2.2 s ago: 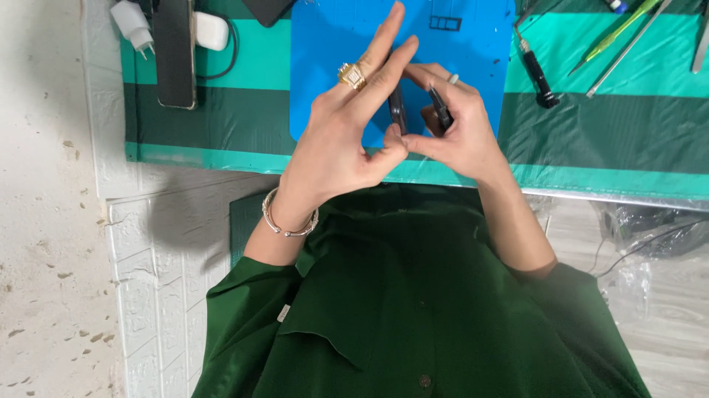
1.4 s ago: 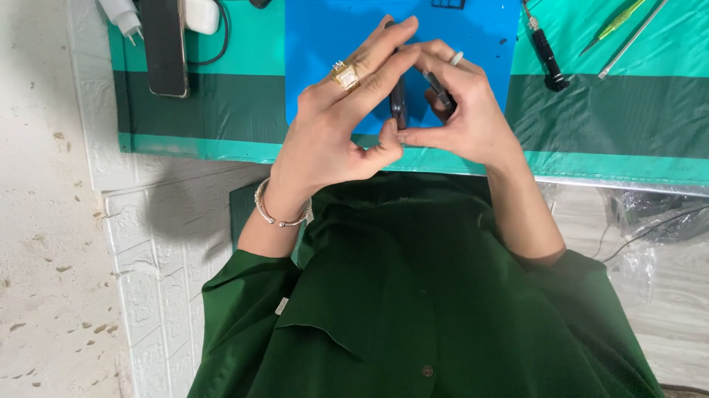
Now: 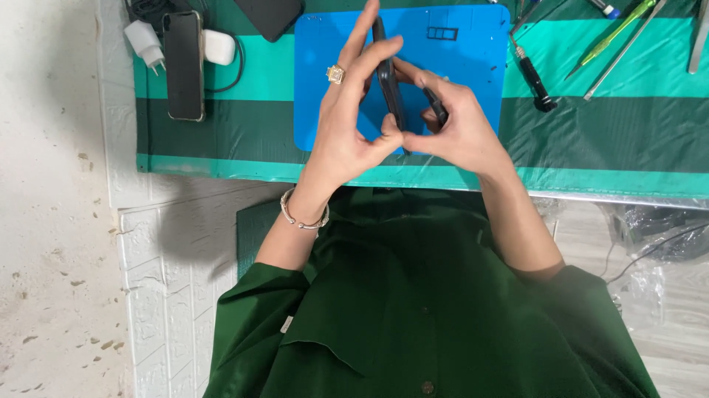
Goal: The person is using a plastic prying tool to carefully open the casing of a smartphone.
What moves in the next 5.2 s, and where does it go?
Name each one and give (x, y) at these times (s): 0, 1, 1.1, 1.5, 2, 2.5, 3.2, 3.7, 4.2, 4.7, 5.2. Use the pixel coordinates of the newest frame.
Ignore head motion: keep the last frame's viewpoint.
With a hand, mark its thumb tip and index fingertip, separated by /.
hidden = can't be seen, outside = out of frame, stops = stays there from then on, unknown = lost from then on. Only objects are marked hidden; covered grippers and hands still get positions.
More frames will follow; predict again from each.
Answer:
dark smartphone: (388, 80) (407, 78) (409, 78) (374, 89) (378, 84) (379, 80) (378, 77) (375, 73) (383, 82) (385, 88) (385, 90)
black-handled prying blade: (436, 106) (448, 101) (456, 101) (442, 131) (452, 106) (445, 96) hidden hidden hidden hidden hidden
left hand: (388, 109)/(399, 47) (422, 118)/(389, 41) (408, 123)/(394, 44) (376, 98)/(342, 45) (343, 101)/(322, 65) (372, 99)/(362, 82) (376, 89)/(367, 82) (372, 89)/(363, 78) (378, 93)/(361, 85) (378, 94)/(363, 92) (381, 94)/(362, 92)
right hand: (393, 126)/(391, 64) (417, 123)/(398, 72) (416, 113)/(406, 72) (403, 139)/(416, 105) (428, 105)/(429, 84) (428, 95)/(424, 72) (419, 93)/(419, 73) (413, 68)/(402, 61) (432, 86)/(413, 68) (453, 76)/(427, 73) (468, 74)/(447, 74)

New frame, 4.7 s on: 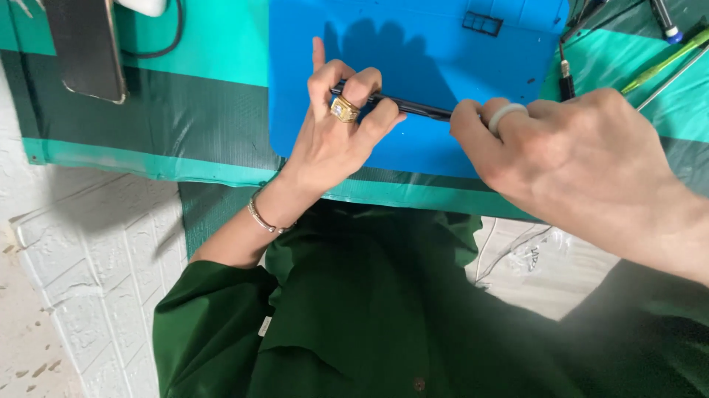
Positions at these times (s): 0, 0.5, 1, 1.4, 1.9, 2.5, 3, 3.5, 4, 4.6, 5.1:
dark smartphone: (417, 108) (413, 106) (416, 108) (425, 119) (438, 138) (492, 119) (469, 145) (467, 153) (475, 155) (466, 157) (446, 143)
black-handled prying blade: hidden hidden hidden (530, 132) (550, 135) (527, 122) (556, 163) (507, 202) (502, 211) (499, 215) (482, 213)
left hand: (400, 104)/(388, 112) (401, 103)/(385, 109) (411, 103)/(388, 104) (393, 115)/(393, 93) (411, 170)/(450, 110) (469, 179)/(477, 116) (472, 204)/(461, 114) (484, 220)/(456, 115) (492, 222)/(462, 115) (488, 220)/(467, 121) (478, 187)/(428, 115)
right hand: (514, 116)/(482, 106) (528, 112)/(502, 107) (495, 142)/(511, 129) (478, 150)/(509, 81) (530, 139)/(517, 88) (490, 130)/(503, 133) (554, 187)/(550, 127) (497, 211)/(535, 179) (494, 219)/(529, 191) (489, 223)/(522, 193) (472, 221)/(493, 203)

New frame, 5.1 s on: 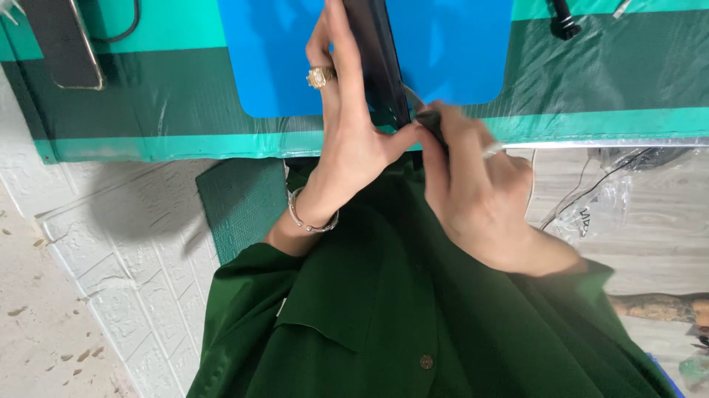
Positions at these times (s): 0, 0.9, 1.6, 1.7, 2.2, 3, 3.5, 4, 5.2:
dark smartphone: (377, 50) (365, 30) (406, 18) (407, 20) (400, 24) outside outside outside outside
black-handled prying blade: (430, 119) (429, 86) (461, 50) (462, 49) (446, 36) (438, 39) (436, 25) (429, 0) (419, 24)
left hand: (436, 103)/(333, 10) (418, 78)/(354, 15) (446, 81)/(419, 17) (446, 83)/(417, 24) (414, 11)/outside outside outside outside outside
right hand: (421, 131)/(438, 105) (418, 92)/(423, 76) (455, 57)/(452, 69) (452, 53)/(463, 84) (438, 49)/(439, 23) (439, 31)/(430, 26) (440, 15)/(432, 31) outside/(432, 17) (420, 42)/outside

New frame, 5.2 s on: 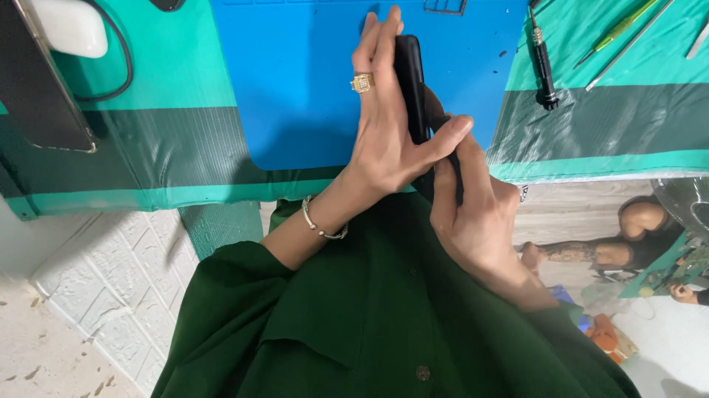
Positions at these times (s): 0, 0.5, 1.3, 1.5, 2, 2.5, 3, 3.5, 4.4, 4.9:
dark smartphone: (414, 104) (414, 98) (403, 92) (404, 91) (403, 95) (410, 104) (411, 109) (417, 104) (408, 96) (421, 80)
black-handled prying blade: (448, 144) (449, 143) (440, 121) (443, 121) (441, 112) (440, 84) (446, 84) (452, 125) (538, 153) (514, 176)
left hand: (468, 121)/(393, 17) (456, 113)/(400, 21) (435, 87)/(398, 21) (436, 86)/(400, 21) (427, 81)/(400, 28) (431, 86)/(410, 22) (430, 105)/(409, 25) (439, 118)/(419, 43) (417, 123)/(317, 6) (432, 114)/outside
right hand: (448, 160)/(456, 124) (444, 155)/(450, 134) (439, 133)/(436, 122) (442, 130)/(437, 129) (435, 121)/(433, 129) (436, 109)/(442, 133) (442, 107)/(439, 119) (418, 162)/(440, 110) (532, 179)/(515, 119) (531, 191)/(519, 159)

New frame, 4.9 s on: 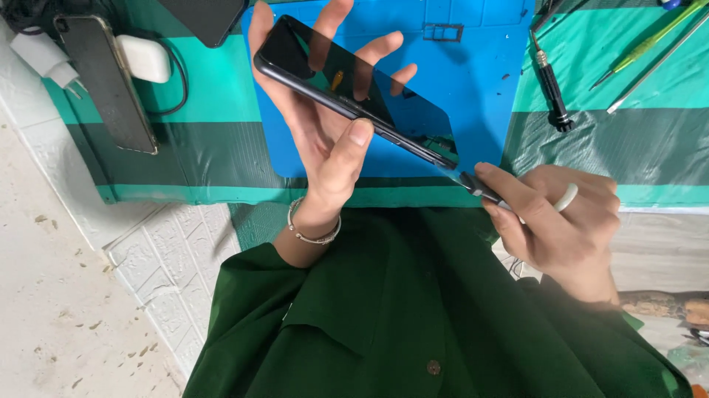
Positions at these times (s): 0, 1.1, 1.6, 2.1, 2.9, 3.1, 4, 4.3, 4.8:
dark smartphone: (357, 93) (359, 101) (363, 96) (388, 90) (382, 70) (383, 74) (373, 65) (371, 64) (359, 64)
black-handled prying blade: (476, 186) (461, 170) (444, 162) (457, 150) (460, 141) (462, 139) (457, 128) (448, 133) (448, 130)
left hand: (367, 122)/(268, 25) (401, 138)/(301, 73) (430, 98)/(325, 53) (441, 76)/(336, 43) (423, 93)/(304, 19) (426, 96)/(302, 22) (423, 97)/(294, 12) (419, 95)/(291, 14) (413, 87)/(272, 9)
right hand: (491, 202)/(483, 170) (465, 190)/(476, 159) (445, 176)/(457, 152) (455, 170)/(469, 139) (466, 162)/(471, 129) (469, 158)/(476, 128) (460, 144)/(466, 114) (469, 142)/(460, 117) (455, 144)/(455, 117)

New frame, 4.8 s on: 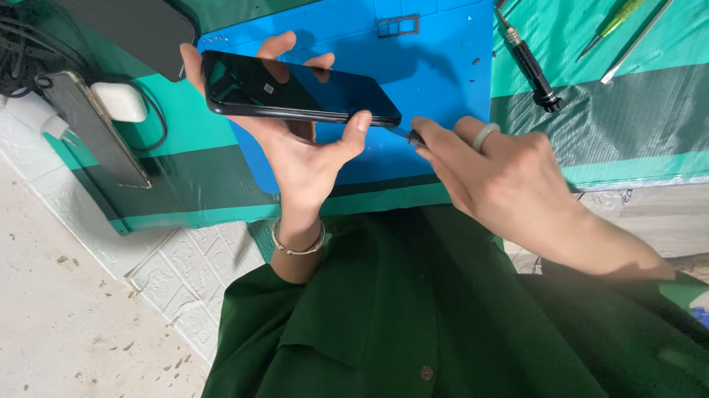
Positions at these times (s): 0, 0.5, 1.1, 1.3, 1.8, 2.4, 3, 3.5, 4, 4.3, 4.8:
dark smartphone: (299, 91) (303, 93) (301, 95) (300, 92) (290, 87) (292, 85) (287, 83) (281, 87) (289, 117) (293, 126) (303, 115)
black-handled prying blade: (414, 138) (414, 143) (416, 140) (409, 147) (404, 134) (403, 134) (416, 136) (407, 139) (398, 143) hidden hidden
left hand: (363, 103)/(196, 53) (373, 109)/(202, 61) (360, 112)/(204, 60) (362, 111)/(202, 55) (343, 109)/(209, 49) (349, 109)/(217, 55) (345, 106)/(208, 46) (359, 115)/(177, 25) (363, 139)/(183, 46) (362, 141)/(182, 52) (381, 132)/(197, 57)
right hand: (424, 152)/(420, 123) (462, 144)/(429, 129) (426, 149)/(441, 144) (443, 149)/(426, 132) (411, 142)/(410, 121) (436, 121)/(409, 113) (415, 150)/(427, 129) (443, 135)/(422, 127) (420, 146)/(417, 155) (418, 156)/(410, 164) (412, 163)/(411, 157)

